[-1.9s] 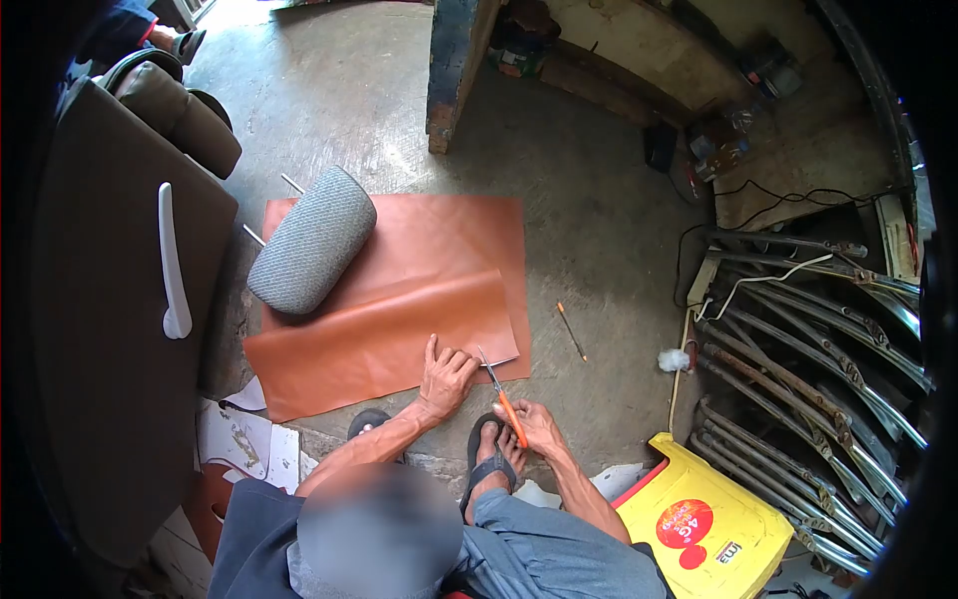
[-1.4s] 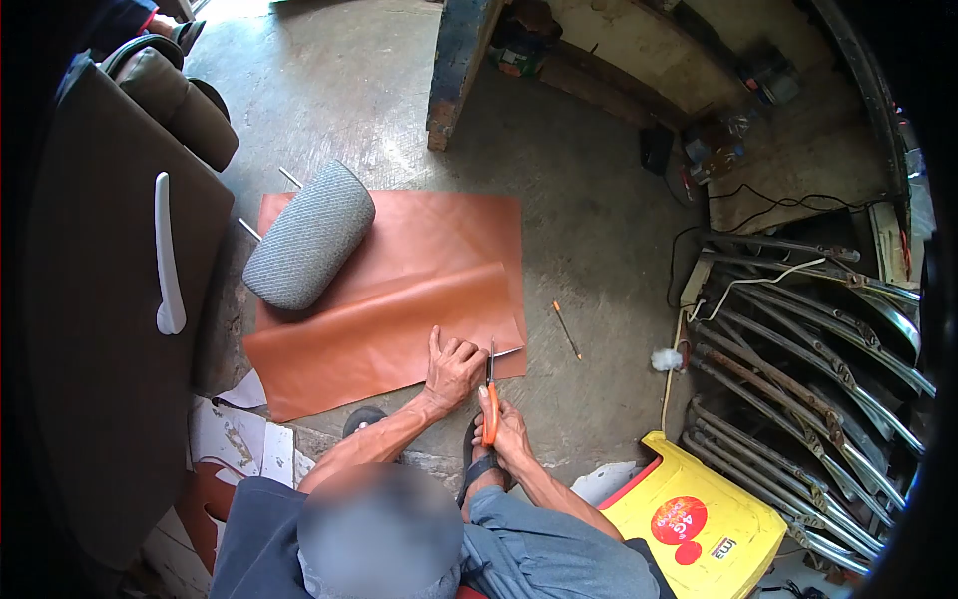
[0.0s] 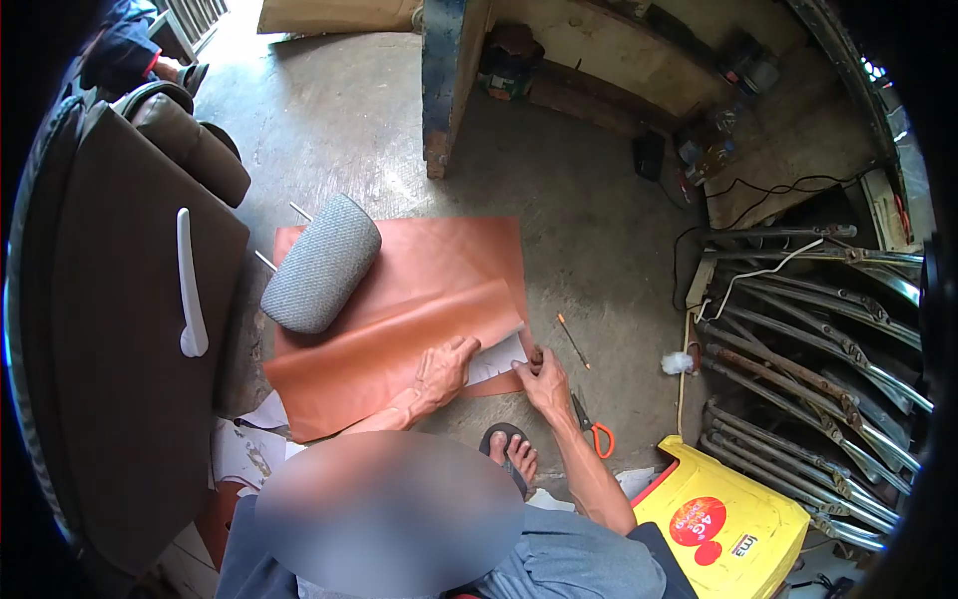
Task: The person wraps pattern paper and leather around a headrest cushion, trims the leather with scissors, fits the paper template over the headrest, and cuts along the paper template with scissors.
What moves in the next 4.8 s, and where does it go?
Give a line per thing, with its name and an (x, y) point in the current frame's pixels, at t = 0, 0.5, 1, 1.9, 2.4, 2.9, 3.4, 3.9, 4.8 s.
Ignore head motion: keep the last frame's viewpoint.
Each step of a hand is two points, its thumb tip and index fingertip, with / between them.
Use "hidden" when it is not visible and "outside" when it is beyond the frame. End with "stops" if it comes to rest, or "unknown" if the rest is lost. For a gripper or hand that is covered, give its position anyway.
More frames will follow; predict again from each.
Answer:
grey fabric headrest with metal prongs: (320, 265) (320, 265) (320, 265) (320, 265) (330, 235) (310, 207) (458, 347) (466, 343) (440, 366)
brown leather piece with white printed backing: (395, 361) (400, 312) (395, 315) (402, 320) (413, 325) (418, 322) (409, 322) (401, 314) (400, 320)
left hand: (468, 357)/(476, 350) (466, 260)/(481, 239) (493, 362)/(514, 355) (447, 340)/(463, 312) (279, 246)/(291, 258) (276, 196)/(275, 180) (453, 308)/(454, 301) (458, 308)/(462, 305) (480, 324)/(481, 312)
right hand: (517, 363)/(534, 349) (530, 363)/(536, 360) (523, 380)/(521, 365) (535, 361)/(540, 360) (545, 379)/(549, 373) (544, 379)/(553, 371) (540, 356)/(547, 345) (511, 364)/(523, 360) (528, 375)/(542, 369)

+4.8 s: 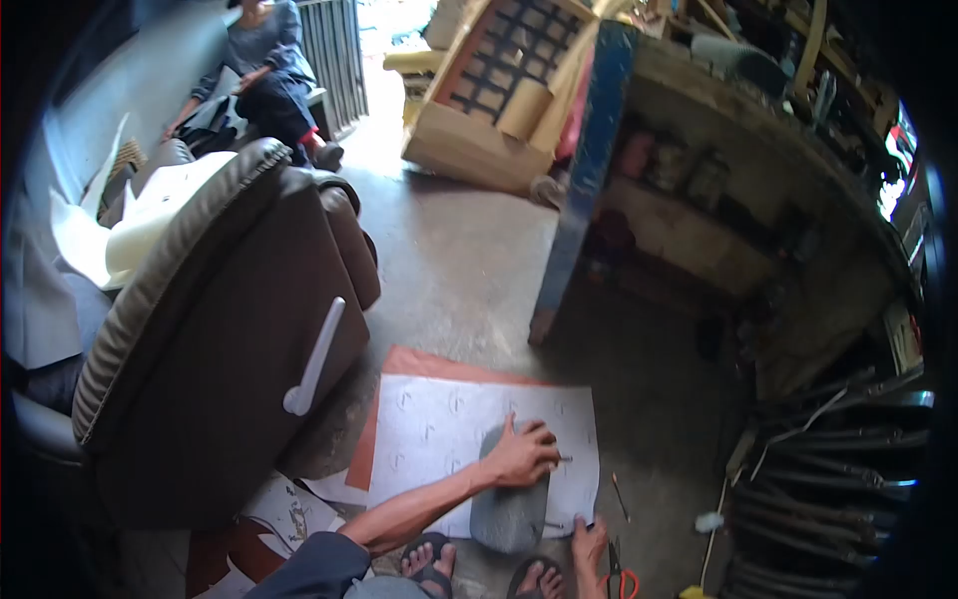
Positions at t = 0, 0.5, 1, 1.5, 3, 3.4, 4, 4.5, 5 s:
grey fabric headrest with metal prongs: (510, 491) (531, 483) (534, 477) (524, 425) (533, 483) (535, 464) (537, 473) stops
brown leather piece with white printed backing: (476, 452) (486, 451) (489, 452) (499, 462) stops
left hand: (552, 465)/(554, 456) (558, 457)/(562, 451) (564, 449)/(568, 443) (505, 424)/(501, 418) (540, 521)/(544, 513) (540, 496)/(543, 487) (544, 511)/(550, 501) (544, 505)/(551, 496) (551, 511)/(555, 502)
right hand: (575, 518)/(588, 516) (574, 517)/(569, 514) (575, 519)/(570, 518) (593, 510)/(587, 507) (588, 519)/(589, 516) (589, 537)/(594, 529) (602, 491)/(599, 485) (571, 479)/(563, 482) (578, 474)/(576, 473)

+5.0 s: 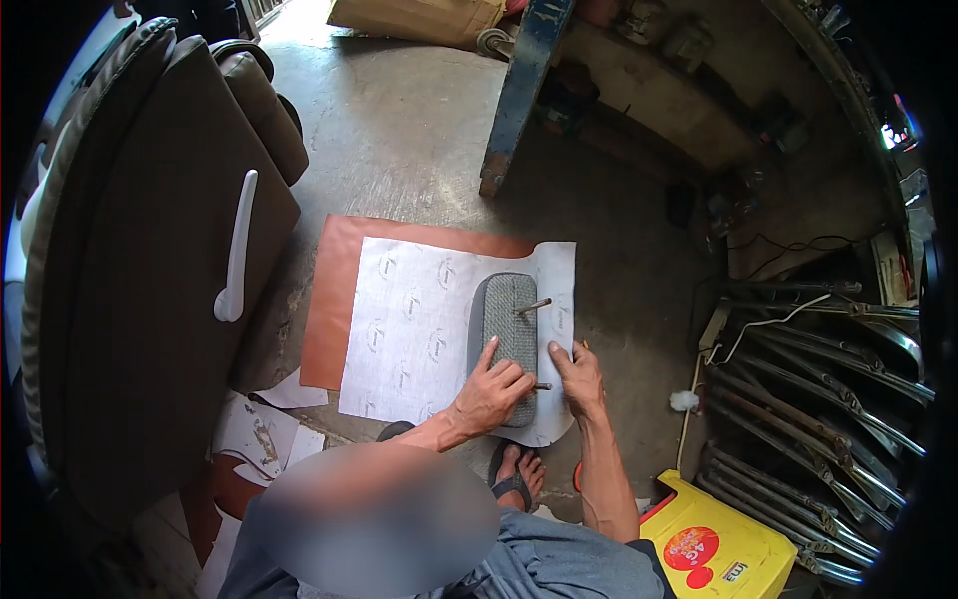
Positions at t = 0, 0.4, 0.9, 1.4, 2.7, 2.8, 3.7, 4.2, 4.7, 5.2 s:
grey fabric headrest with metal prongs: (504, 344) (501, 346) (491, 345) (484, 355) (489, 372) (489, 372) (488, 377) (482, 377) (474, 374) (468, 352)
left hand: (526, 390)/(530, 379) (514, 395)/(520, 383) (494, 389)/(502, 379) (489, 400)/(498, 392) (495, 423)/(508, 407) (490, 420)/(506, 402) (394, 361)/(381, 340) (373, 355)/(347, 345) (452, 366)/(445, 367) (464, 395)/(458, 381)
right hand: (551, 344)/(549, 343) (552, 344)/(540, 342) (534, 410)/(539, 400) (543, 398)/(539, 388) (525, 406)/(519, 405) (522, 406)/(515, 404) (508, 419)/(509, 405) (498, 422)/(502, 406) (493, 423)/(490, 406) (480, 424)/(482, 409)

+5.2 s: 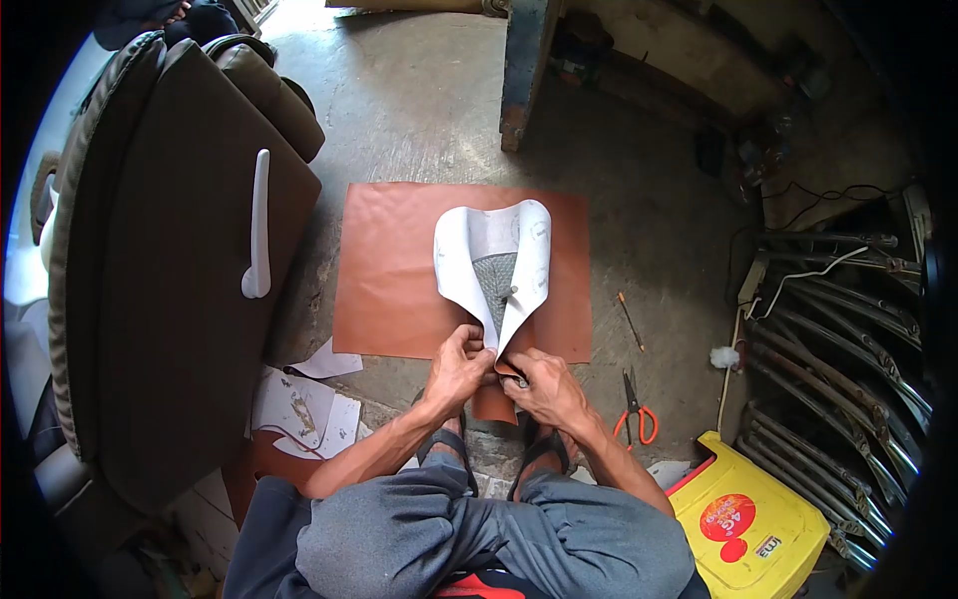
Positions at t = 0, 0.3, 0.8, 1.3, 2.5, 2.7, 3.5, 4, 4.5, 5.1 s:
grey fabric headrest with metal prongs: (495, 307) (506, 300) (509, 301) (466, 310) (464, 312) (467, 310) (546, 275) (520, 281) (525, 323) (498, 318)
brown leather piece with white printed backing: (493, 304) (502, 306) (505, 306) (476, 308) (472, 306) (476, 300) (479, 311) (472, 320) (483, 305) (483, 305)
left hand: (493, 351)/(487, 337) (496, 363)/(502, 337) (507, 371)/(510, 338) (479, 355)/(454, 328) (415, 328)/(456, 320) (425, 337)/(467, 337) (444, 423)/(455, 423) (448, 434)/(455, 434) (418, 329)/(408, 294) (429, 293)/(428, 277)
right hand: (510, 380)/(512, 365) (521, 374)/(520, 356) (527, 372)/(526, 355) (474, 403)/(482, 343) (461, 423)/(452, 381) (477, 396)/(479, 379) (573, 288)/(602, 251) (551, 295)/(560, 262) (589, 306)/(567, 305) (555, 338)/(538, 339)

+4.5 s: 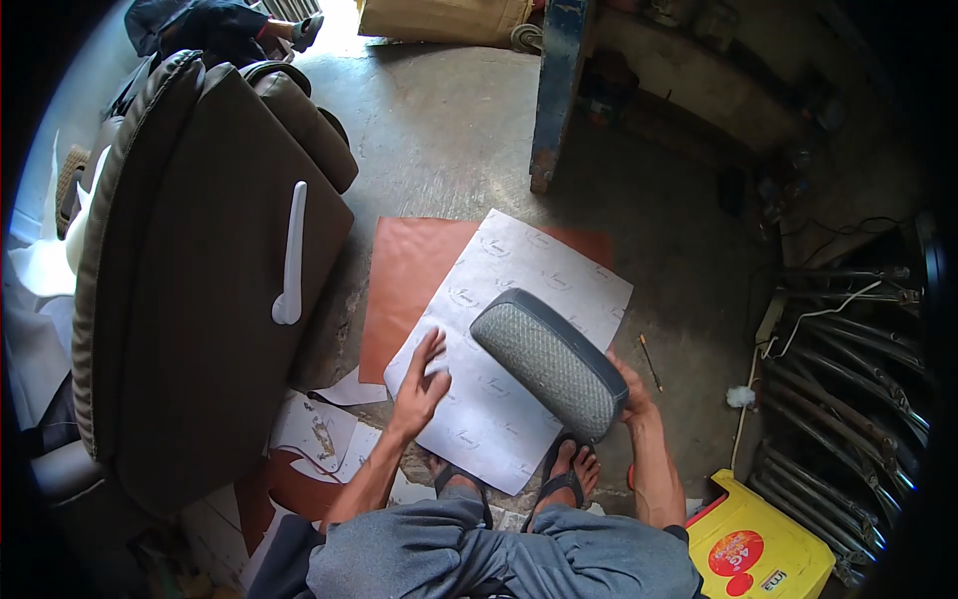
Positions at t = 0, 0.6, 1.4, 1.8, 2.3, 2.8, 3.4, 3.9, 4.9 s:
grey fabric headrest with metal prongs: (549, 364) (523, 358) (509, 368) (503, 375) stops
left hand: (447, 367)/(439, 333) (459, 332)/(457, 315) (442, 362)/(440, 335) (435, 370)/(432, 348) (436, 365)/(434, 342) (436, 366)/(435, 342) (437, 362)/(434, 338) (435, 368)/(433, 346) (434, 370)/(431, 346)
right hand: (611, 350)/(591, 348) (577, 378)/(560, 379) (570, 395)/(558, 403) (572, 389)/(561, 403) (572, 392)/(558, 403) (572, 390)/(557, 400) (572, 393)/(557, 405) (574, 390)/(556, 405) (574, 388)/(561, 398)

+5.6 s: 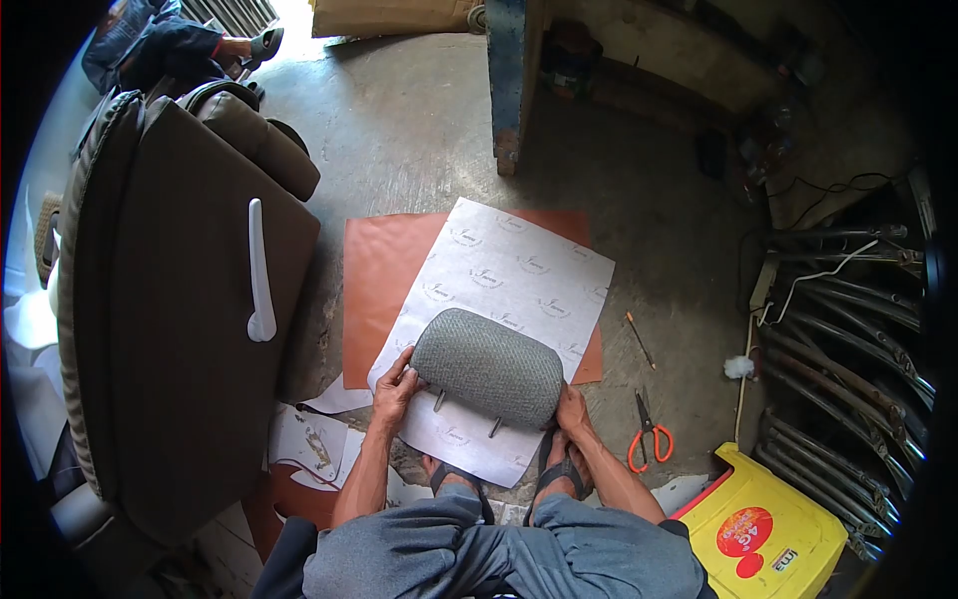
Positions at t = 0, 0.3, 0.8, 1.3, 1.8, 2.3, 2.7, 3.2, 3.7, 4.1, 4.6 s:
grey fabric headrest with metal prongs: (486, 368) (487, 369) (477, 387) (462, 399) (501, 363) (559, 343) (587, 336) (560, 336) (571, 316) stops
left hand: (415, 369)/(411, 346) (415, 370)/(411, 345) (405, 380)/(405, 361) (395, 400)/(388, 377) (425, 374)/(421, 350) (458, 469)/(467, 438) (446, 461)/(464, 446) (440, 468)/(471, 444) (434, 466)/(474, 444) (433, 461)/(475, 438) (433, 456)/(480, 433)
right hand: (560, 375)/(552, 388) (559, 376)/(551, 388) (549, 406)/(545, 419) (531, 411)/(531, 417) (548, 409)/(547, 384) (614, 380)/(599, 375) (637, 378)/(624, 369) (616, 364)/(598, 371) (642, 322)/(621, 346) (643, 313)/(616, 344) (643, 313)/(615, 346)

